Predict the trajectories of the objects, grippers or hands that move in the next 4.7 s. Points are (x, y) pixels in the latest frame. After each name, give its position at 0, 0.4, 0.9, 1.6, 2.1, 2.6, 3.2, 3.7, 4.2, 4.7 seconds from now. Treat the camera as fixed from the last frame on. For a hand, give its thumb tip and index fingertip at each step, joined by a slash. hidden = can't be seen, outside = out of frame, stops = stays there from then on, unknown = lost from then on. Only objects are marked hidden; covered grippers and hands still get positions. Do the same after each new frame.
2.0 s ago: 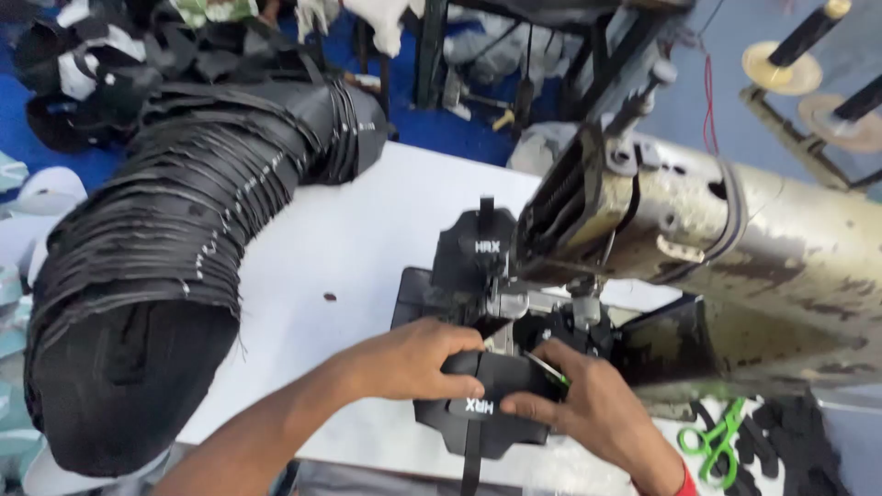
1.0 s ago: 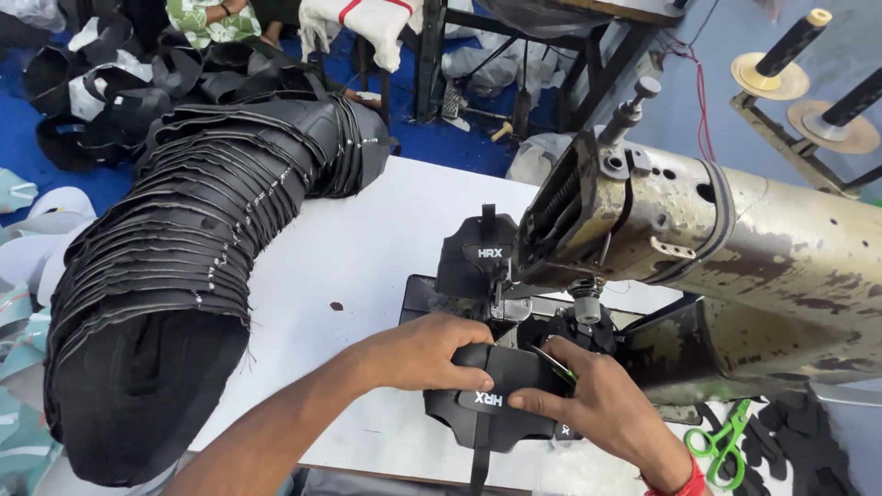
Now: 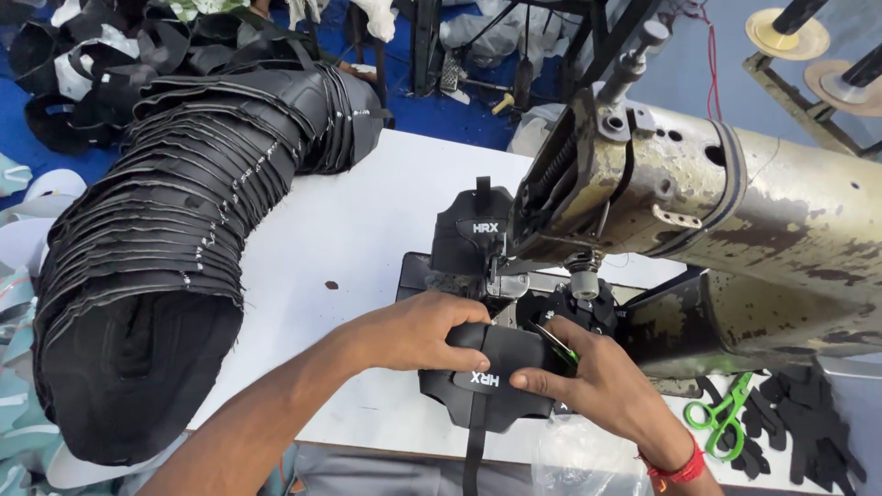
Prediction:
black HRX shoe upper: (491, 376) (491, 365) (491, 372) (487, 375) (487, 378) (480, 380) (481, 363) (481, 308) (482, 300) (483, 297)
green-handled thread snips: (558, 344) (557, 328) (561, 336) (555, 346) (553, 353) (549, 356) (550, 338) (547, 288) (549, 281) (555, 278)
left hand: (484, 370)/(474, 346) (484, 357)/(477, 332) (485, 365)/(477, 337) (480, 367)/(473, 344) (479, 369)/(474, 347) (474, 359)/(473, 347) (475, 336)/(468, 330) (474, 283)/(465, 288) (475, 279)/(469, 283) (467, 291)/(470, 276)
right hand: (509, 380)/(538, 337) (507, 364)/(536, 342) (518, 352)/(546, 342) (512, 377)/(535, 333) (502, 381)/(537, 351) (496, 384)/(532, 359) (497, 365)/(534, 338) (505, 327)/(523, 282) (501, 308)/(517, 270) (504, 296)/(513, 268)

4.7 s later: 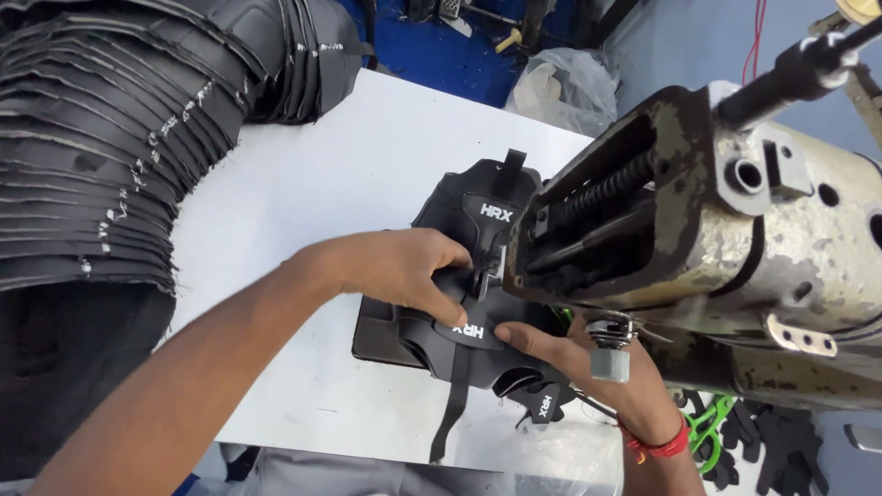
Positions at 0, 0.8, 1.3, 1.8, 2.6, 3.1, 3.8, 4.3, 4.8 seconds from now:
black HRX shoe upper: (478, 204) (478, 204) (478, 204) (478, 204) (478, 204) (478, 204) (478, 204) (399, 210) (394, 232)
black HRX shoe upper: (475, 338) (466, 315) (467, 316) (469, 311) (455, 277) (473, 283) (454, 325) (452, 327) (445, 327)
green-handled thread snips: (566, 314) (543, 325) (551, 325) (533, 331) hidden hidden (637, 412) hidden hidden
left hand: (455, 325)/(460, 293) (429, 323)/(425, 257) (464, 326)/(455, 260) (468, 297)/(483, 234) (455, 300)/(421, 245) (456, 279)/(456, 211) (337, 282)/(290, 244) (336, 271)/(324, 252) (321, 277)/(317, 262)
right hand: (501, 333)/(514, 291) (553, 347)/(495, 318) (510, 351)/(495, 315) (501, 316)/(526, 304) (523, 278)/(524, 255) (538, 317)/(532, 290) (661, 398)/(632, 373) (438, 333)/(484, 329) (412, 305)/(463, 308)

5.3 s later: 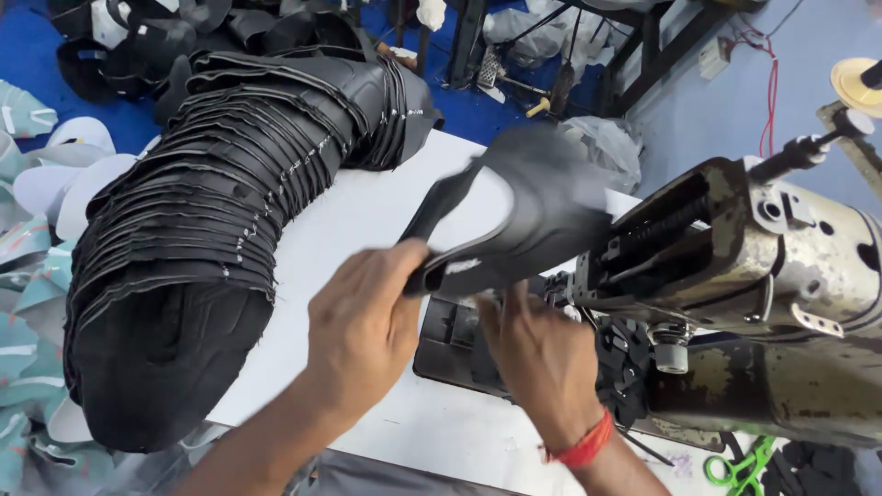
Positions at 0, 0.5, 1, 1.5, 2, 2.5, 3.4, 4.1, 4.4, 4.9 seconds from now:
black HRX shoe upper: (517, 214) (534, 158) hidden hidden hidden hidden hidden hidden hidden hidden
black HRX shoe upper: (496, 338) (519, 344) (520, 351) stops
green-handled thread snips: hidden (620, 375) (617, 359) (581, 348) (596, 355) (598, 350) (604, 349) (610, 348) (608, 344) (592, 349)
left hand: (409, 278)/(420, 243) (499, 363)/(517, 296) (517, 353)/(520, 318) (522, 325)/(514, 326) (528, 337)/(521, 319) stops
right hand: (480, 298)/(512, 292) (601, 385)/(586, 361) (587, 344)/(567, 337) (539, 354)/(554, 355) (562, 348)/(573, 350) (568, 345)/(567, 348) (566, 342)/(562, 339) (570, 342)/(570, 341) (569, 337)/(565, 342) (551, 344)/(568, 328)

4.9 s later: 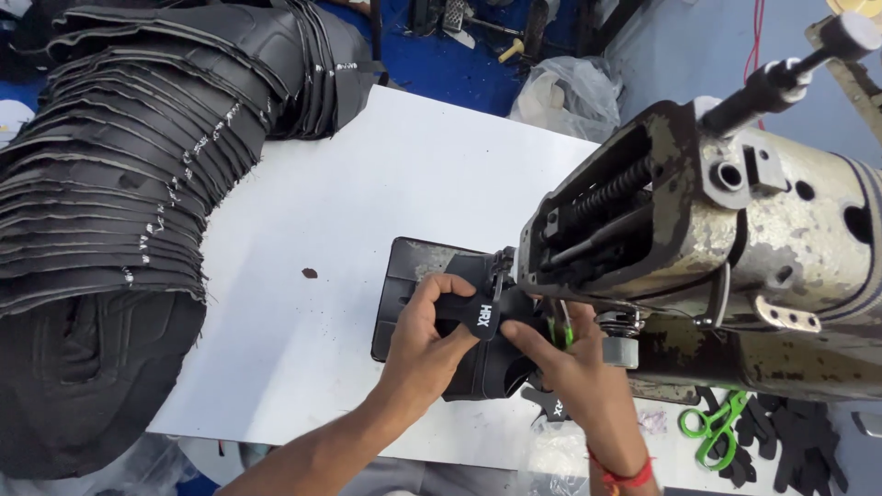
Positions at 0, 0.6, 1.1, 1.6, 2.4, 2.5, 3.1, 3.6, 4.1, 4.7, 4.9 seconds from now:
black HRX shoe upper: (484, 328) (474, 323) (480, 318) (476, 297) (480, 290) (480, 288) (476, 263) (476, 263) (483, 259) (469, 303) (467, 302)
green-handled thread snips: (560, 325) (554, 322) (559, 328) (568, 313) (512, 403) (512, 399) (521, 371) (547, 347) (550, 347) (502, 381) (497, 377)
left hand: (489, 320)/(472, 297) (468, 308)/(476, 300) (482, 312)/(485, 296) (478, 291)/(480, 270) (485, 306)/(478, 258) (488, 305)/(479, 254) (487, 290)/(483, 240) (486, 283)/(470, 240) (475, 250)/(475, 236) (476, 270)/(475, 220) (478, 296)/(486, 246)
right hand: (514, 324)/(535, 301) (503, 317)/(520, 298) (514, 317)/(526, 297) (523, 307)/(515, 287) (478, 371)/(499, 336) (477, 369)/(497, 334) (503, 346)/(510, 307) (521, 329)/(523, 290) (519, 321)/(525, 287) (512, 338)/(505, 308) (509, 343)/(504, 307)

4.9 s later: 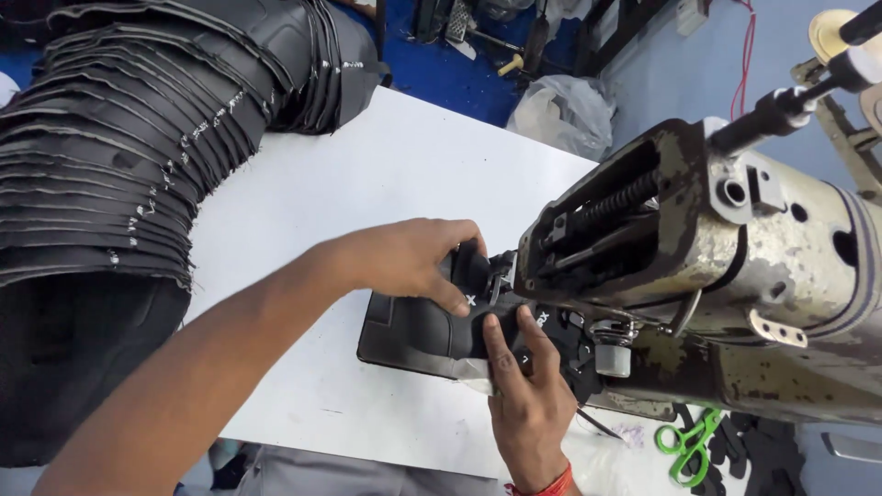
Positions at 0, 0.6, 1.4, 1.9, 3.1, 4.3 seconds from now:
black HRX shoe upper: (455, 310) (454, 308) (467, 290) (455, 276) (495, 245) (488, 241)
green-handled thread snips: (481, 386) (509, 359) (529, 330) (520, 353) (464, 432) hidden
left hand: (466, 305)/(476, 255) (461, 322)/(461, 266) (471, 300)/(469, 248) (484, 268)/(508, 228) (485, 188)/(501, 203) outside
right hand: (495, 352)/(491, 317) (531, 353)/(511, 311) (532, 313)/(521, 291) (539, 341)/(528, 305) (451, 422)/(455, 406) (548, 307)/(550, 305)

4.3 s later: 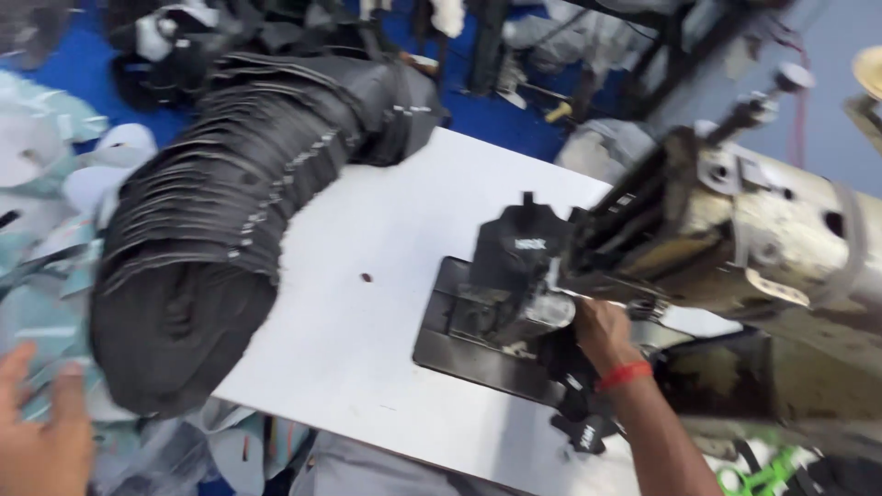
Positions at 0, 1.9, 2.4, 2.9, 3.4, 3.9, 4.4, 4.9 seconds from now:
black HRX shoe upper: (521, 252) (526, 230) (511, 267) stops
black shoe upper with strap: hidden (413, 387) (413, 387) (450, 452) (503, 450) (518, 445) (502, 446) (509, 456)
green-handled thread snips: hidden hidden hidden hidden (638, 439) (582, 459) (558, 451) (581, 440)
black HRX logo patch: hidden (590, 447) (590, 447) (590, 447) (579, 447) (514, 462) (501, 463) (500, 466)
left hand: (59, 385)/(32, 369) (483, 259)/(474, 225) (448, 363)/(434, 330) (437, 474)/(441, 442) (493, 456)/(490, 405) (517, 442)/(497, 402) (506, 438)/(488, 419) (509, 439)/(490, 426)

